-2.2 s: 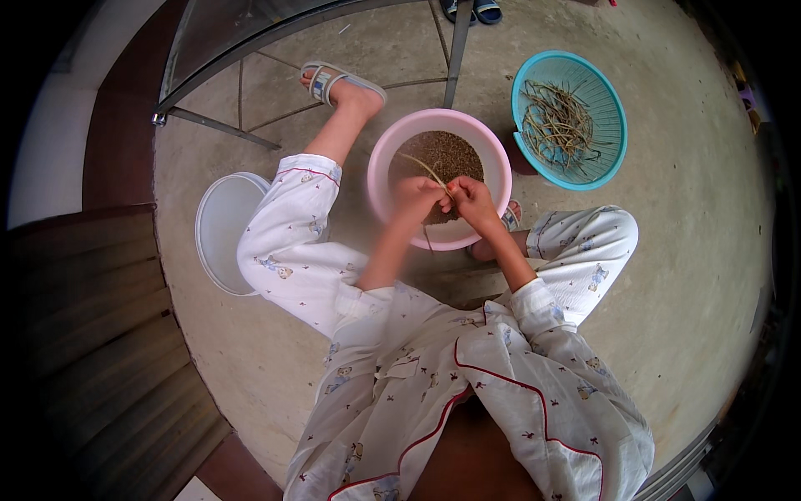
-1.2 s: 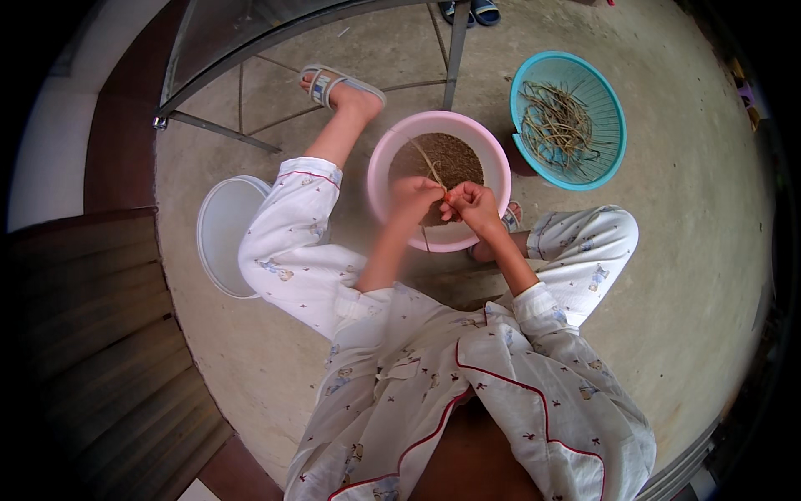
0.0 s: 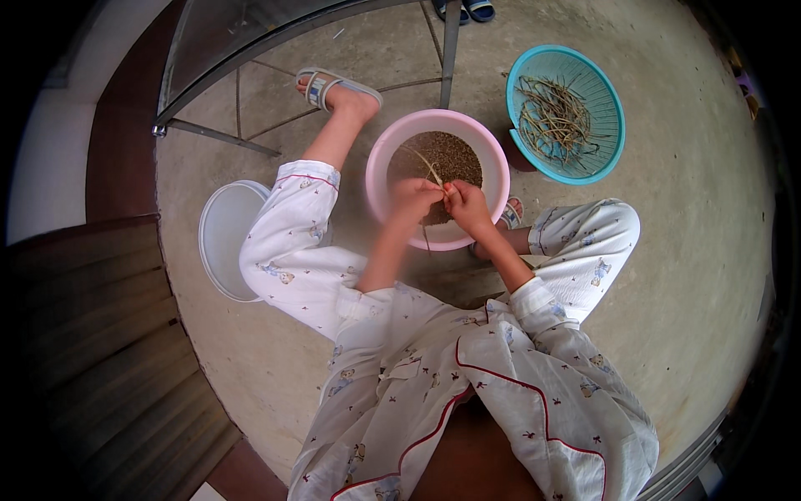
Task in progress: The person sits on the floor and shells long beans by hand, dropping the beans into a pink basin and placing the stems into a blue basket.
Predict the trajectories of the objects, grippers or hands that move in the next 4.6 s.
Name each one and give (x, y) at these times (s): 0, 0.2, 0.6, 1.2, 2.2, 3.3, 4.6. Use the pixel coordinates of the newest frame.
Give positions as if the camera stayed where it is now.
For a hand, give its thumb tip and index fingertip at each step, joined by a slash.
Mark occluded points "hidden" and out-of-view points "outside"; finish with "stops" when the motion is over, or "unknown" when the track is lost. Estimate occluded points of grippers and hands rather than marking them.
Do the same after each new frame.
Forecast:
long dried bean pod: (439, 182) (440, 181) (441, 181) (438, 182) (296, 168) hidden hidden
left hand: (440, 193)/(438, 193) (443, 192)/(442, 192) (439, 191)/(439, 191) (443, 193)/(442, 195) (295, 170)/(296, 169) (369, 195)/(368, 184) (432, 187)/(433, 183)
right hand: (446, 184)/(447, 200) (446, 187)/(445, 200) (448, 194)/(448, 197) (446, 191)/(446, 200) (454, 201)/(450, 195) (545, 136)/(543, 123) (440, 188)/(435, 186)

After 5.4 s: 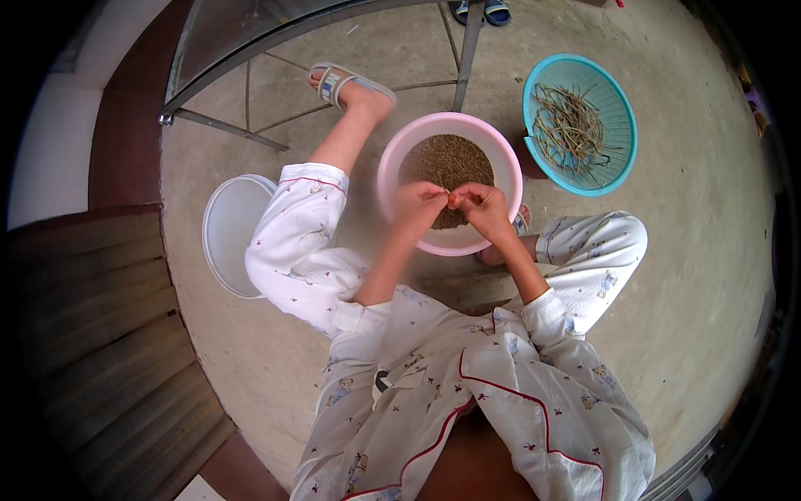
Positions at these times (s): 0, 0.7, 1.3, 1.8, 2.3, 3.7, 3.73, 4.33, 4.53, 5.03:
long dried bean pod: (447, 194) (447, 195) (446, 195) (447, 196) (449, 194) (445, 189) (445, 189) (435, 186) (432, 187) (394, 175)
left hand: (445, 197)/(444, 194) (444, 198)/(445, 197) (444, 197)/(443, 197) (442, 198)/(443, 199) (444, 197)/(446, 196) (432, 181)/(434, 180) (429, 179)/(431, 178) (409, 170)/(411, 170) (408, 171)/(409, 170) (385, 165)/(388, 166)
right hand: (455, 198)/(452, 197) (455, 199)/(452, 200) (455, 197)/(453, 199) (456, 201)/(454, 201) (458, 198)/(458, 198) (457, 198)/(458, 197) (457, 198)/(459, 197) (460, 200)/(461, 196) (462, 201)/(461, 196) (470, 203)/(466, 196)

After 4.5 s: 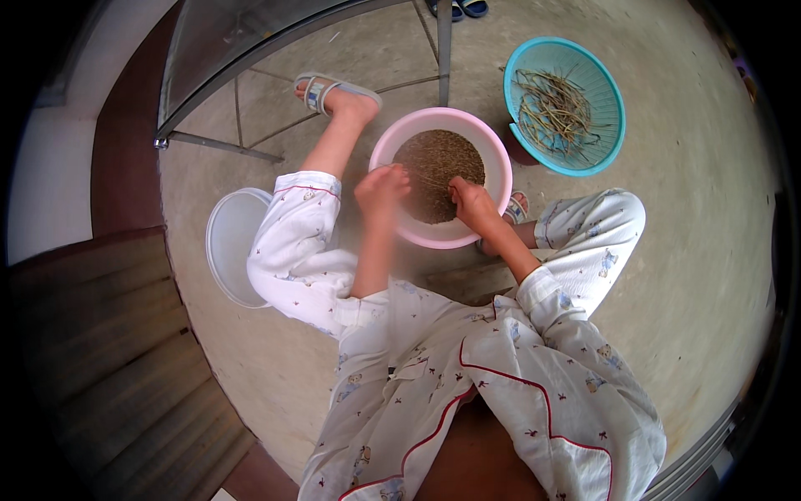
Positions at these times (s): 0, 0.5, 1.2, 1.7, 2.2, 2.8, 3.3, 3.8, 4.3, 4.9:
long dried bean pod: (423, 183) (383, 174) (394, 218) (404, 221) (404, 224) (407, 225) hidden hidden hidden hidden
long dried bean pod: hidden hidden hidden hidden hidden hidden hidden (498, 158) (436, 178) (440, 184)
left hand: (397, 169)/(398, 168) (374, 166)/(377, 166) (382, 172)/(389, 179) (408, 178)/(409, 184) (407, 178)/(408, 185) (412, 180)/(412, 186) (411, 181)/(414, 189) (455, 189)/(452, 175) (434, 178)/(436, 175) (436, 180)/(438, 179)
right hand: (455, 194)/(454, 189) (463, 195)/(458, 188) (474, 177)/(474, 161) (545, 141)/(545, 137) (546, 147)/(545, 146) (561, 139)/(560, 137) (553, 145)/(554, 142) (520, 164)/(518, 166) (445, 181)/(437, 174) (447, 186)/(443, 186)

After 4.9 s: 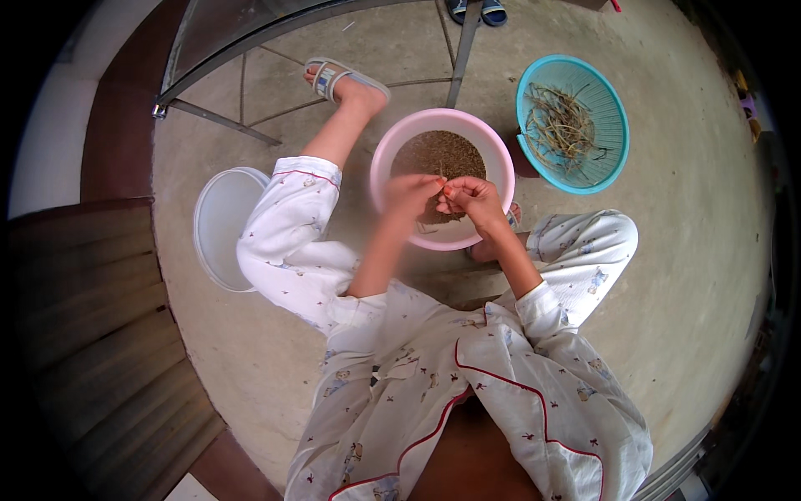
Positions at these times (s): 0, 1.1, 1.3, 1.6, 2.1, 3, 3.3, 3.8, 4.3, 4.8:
long dried bean pod: (442, 185) (438, 183) (439, 184) (439, 186) (436, 195) (408, 178) (407, 183) hidden hidden hidden
long dried bean pod: hidden hidden hidden hidden hidden hidden hidden hidden (542, 138) (456, 193)
left hand: (438, 182)/(440, 181) (431, 182)/(432, 177) (433, 182)/(433, 176) (434, 184)/(434, 178) (432, 184)/(432, 177) (383, 160)/(390, 158) (383, 166)/(392, 167) (404, 171)/(413, 176) (409, 175)/(417, 182) (454, 198)/(453, 186)
right hand: (449, 189)/(444, 188) (446, 189)/(447, 189) (446, 190)/(449, 188) (449, 188)/(449, 185) (448, 189)/(449, 187) (455, 197)/(450, 190) (467, 190)/(463, 177) (548, 158)/(547, 152) (540, 139)/(540, 134) (476, 191)/(471, 187)

